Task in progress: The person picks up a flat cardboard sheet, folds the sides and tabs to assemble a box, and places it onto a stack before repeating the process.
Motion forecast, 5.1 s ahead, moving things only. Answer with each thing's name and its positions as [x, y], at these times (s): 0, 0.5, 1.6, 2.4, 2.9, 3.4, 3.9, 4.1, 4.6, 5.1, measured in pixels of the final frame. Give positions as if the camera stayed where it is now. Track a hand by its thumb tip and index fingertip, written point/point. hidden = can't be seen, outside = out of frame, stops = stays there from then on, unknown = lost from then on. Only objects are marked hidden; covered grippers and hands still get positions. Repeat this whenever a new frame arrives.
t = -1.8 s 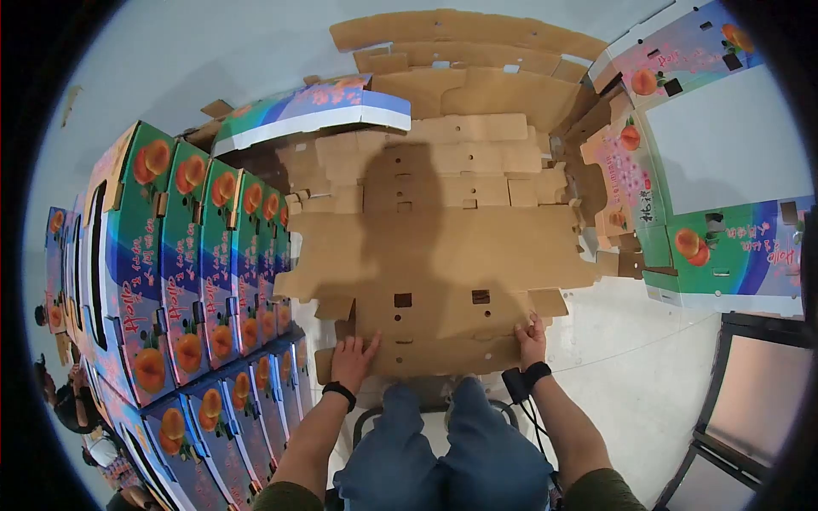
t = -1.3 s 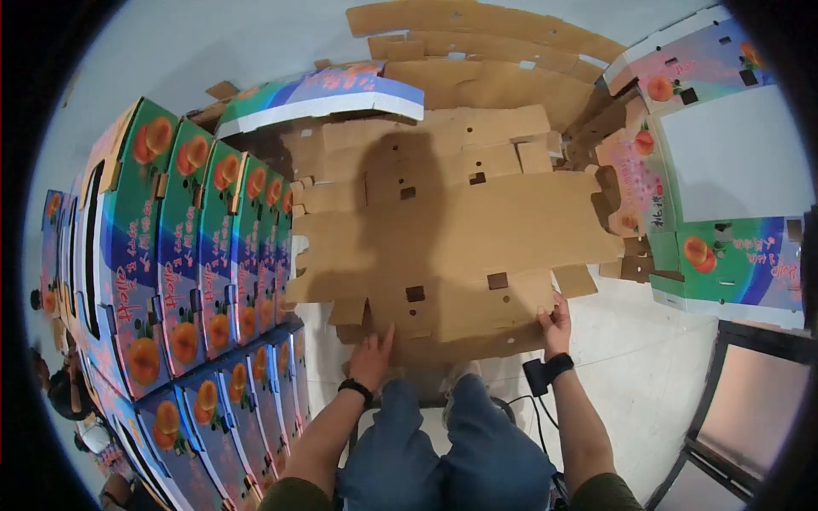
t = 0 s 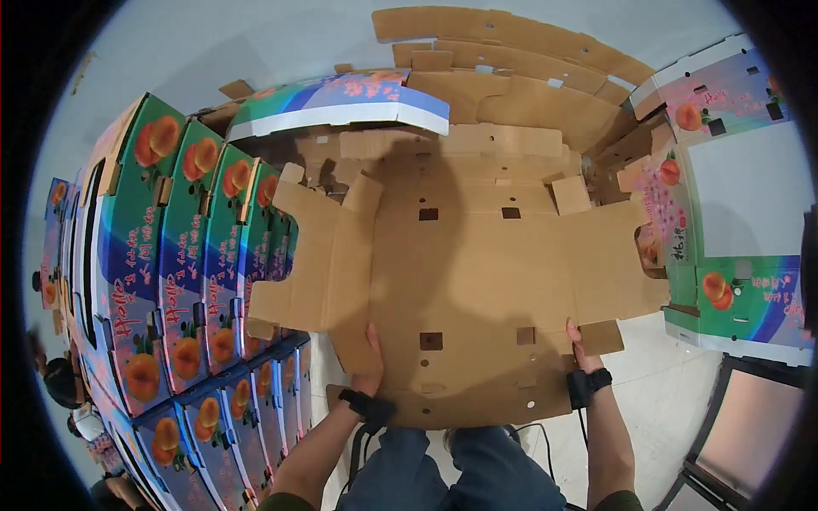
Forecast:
flat brown cardboard sheet: [470, 271] [471, 234] [469, 255] outside stops
peach-print cardboard box: [151, 460] [151, 460] [151, 460] [151, 460] [151, 460] [142, 472] outside outside outside outside
left hand: [374, 326]/[371, 319] [371, 294]/[354, 287] [353, 348]/[345, 341] [356, 350]/[348, 346] outside/[229, 488] outside/[144, 510] unknown
right hand: [571, 321]/[572, 308] [562, 286]/[566, 277] [538, 336]/[536, 334] [534, 368]/[536, 349] [612, 482]/[622, 453] outside unknown

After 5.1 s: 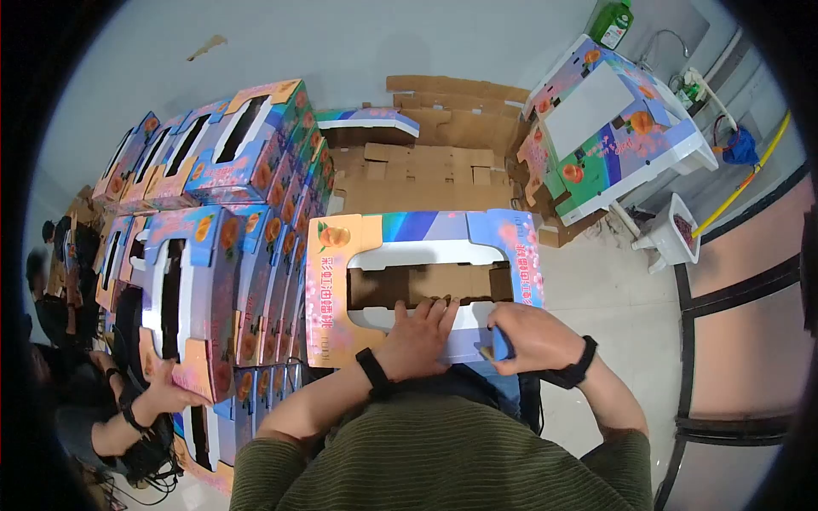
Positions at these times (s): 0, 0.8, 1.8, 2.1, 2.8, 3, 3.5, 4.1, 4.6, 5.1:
left hand: [445, 367]/[453, 299] [440, 270]/[446, 224] [368, 256]/[366, 211] [371, 238]/[372, 218] [403, 315]/[413, 282] [385, 373]/[390, 342] [380, 374]/[377, 362] [255, 362]/[257, 358] [241, 344]/[253, 330] [256, 325]/[261, 303]
right hand: [496, 358]/[496, 326] [475, 244]/[483, 210] [496, 294]/[490, 245] [510, 290]/[490, 256] [513, 299]/[502, 267] [490, 375]/[485, 313] [488, 369]/[482, 322] [571, 327]/[592, 292] [595, 316]/[592, 313] [595, 325]/[606, 320]

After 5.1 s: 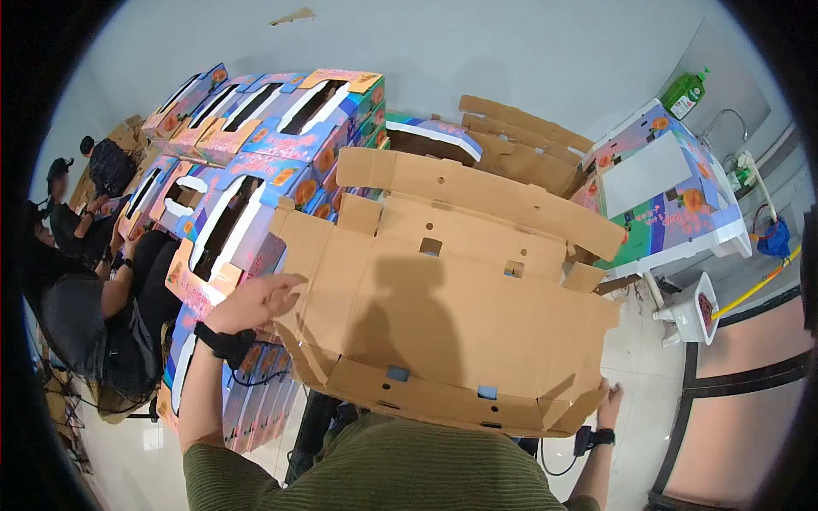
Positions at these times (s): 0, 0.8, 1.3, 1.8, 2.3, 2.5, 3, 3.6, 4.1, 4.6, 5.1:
peach-print cardboard box: [454, 319] [454, 317] [463, 300] [495, 247] [504, 194] [487, 208] [465, 222] [465, 222] [466, 233] [464, 223] [472, 209]
left hand: [290, 306]/[300, 285] [263, 372]/[262, 375] [320, 357]/[325, 314] [401, 221]/[409, 193] [424, 163]/[424, 140] [424, 208]/[418, 200] [412, 241]/[411, 238] [388, 223]/[384, 221] [389, 255]/[376, 245] [397, 255]/[388, 255] [419, 235]/[410, 234]
right hand: [605, 385]/[616, 382] [594, 428]/[573, 430] [615, 416]/[597, 389] [645, 289]/[633, 280] [634, 215]/[624, 209] [587, 246]/[586, 243] [569, 292]/[573, 291] [560, 344]/[550, 356] [568, 344]/[566, 357] [558, 341]/[554, 352] [567, 336]/[562, 346]

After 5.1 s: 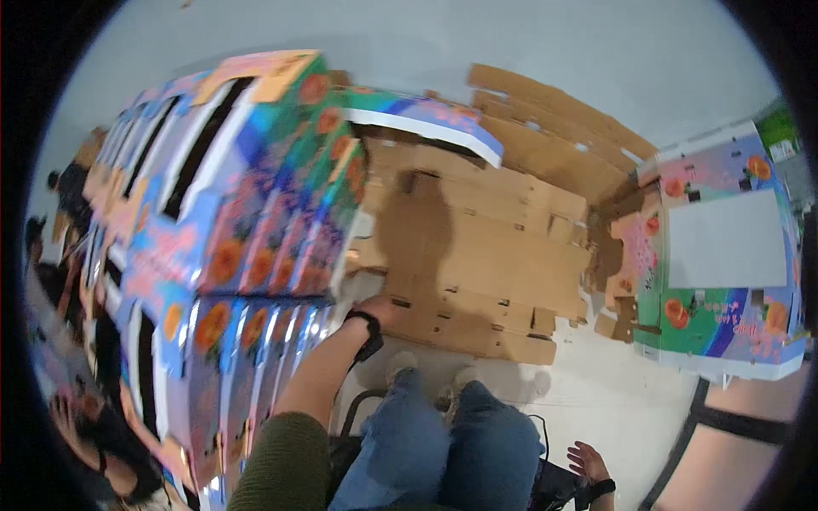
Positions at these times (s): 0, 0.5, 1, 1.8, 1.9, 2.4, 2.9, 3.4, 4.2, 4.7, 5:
peach-print cardboard box: [166, 383] [166, 383] [162, 402] outside outside outside outside outside outside outside outside
left hand: [406, 310]/[394, 297] [200, 314]/[157, 288] [192, 473]/[138, 423] outside outside outside outside outside outside outside outside
right hand: [583, 444]/[575, 443] [606, 460]/[600, 447] [610, 494]/[606, 477] outside outside outside outside/[565, 486] outside/[651, 490] outside/[606, 505] outside outside

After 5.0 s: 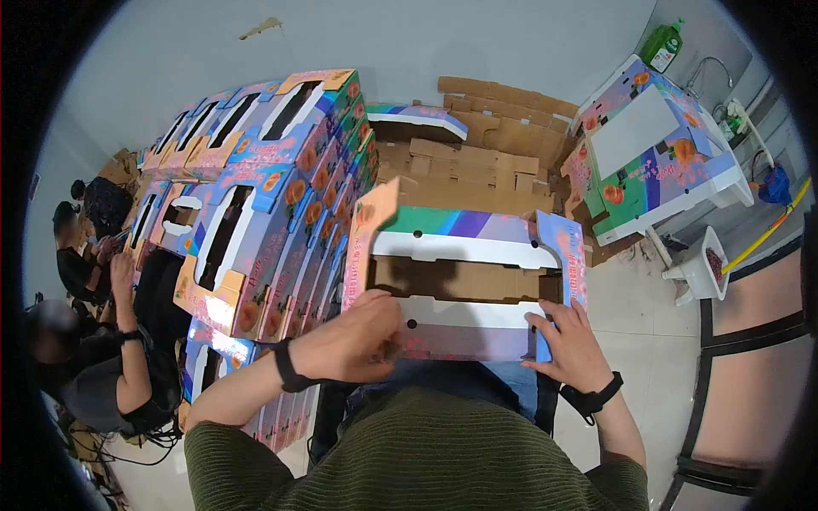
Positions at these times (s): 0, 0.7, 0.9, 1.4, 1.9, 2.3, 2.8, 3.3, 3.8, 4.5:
peach-print cardboard box: [463, 281] [474, 292] [471, 294] [467, 292] [479, 287] [471, 273] [472, 277] [471, 283] [465, 281] [449, 264]
left hand: [387, 367]/[389, 342] [267, 339]/[278, 309] [269, 339]/[276, 307] [301, 336]/[303, 310] [327, 276]/[329, 258] [354, 250]/[357, 225] [381, 221]/[369, 183] [370, 208]/[364, 194] [368, 396]/[395, 354] [314, 395]/[327, 350]
right hand: [529, 362]/[535, 319] [647, 348]/[637, 338] [641, 352]/[628, 345] [615, 342]/[593, 344] [642, 308]/[636, 278] [591, 222]/[592, 216] [568, 238]/[577, 210] [553, 382]/[549, 355] [564, 372]/[551, 350] [582, 382]/[575, 361]

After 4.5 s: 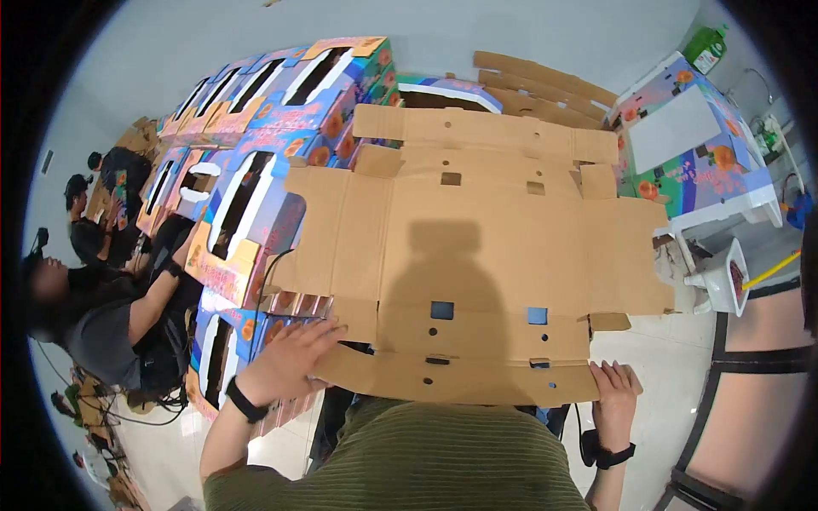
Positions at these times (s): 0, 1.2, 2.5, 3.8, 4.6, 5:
peach-print cardboard box: [479, 249] [500, 244] [520, 151] [501, 167] [496, 144] [496, 144]
left hand: [323, 378]/[341, 332] [270, 280]/[268, 249] [375, 141]/[376, 121] [420, 187]/[416, 182] [394, 147]/[386, 124] [327, 147]/[308, 109]
right hand: [600, 387]/[596, 364] [639, 307]/[600, 329] [646, 178]/[631, 173] [564, 220]/[563, 224] [594, 218]/[595, 219] [550, 259]/[558, 238]

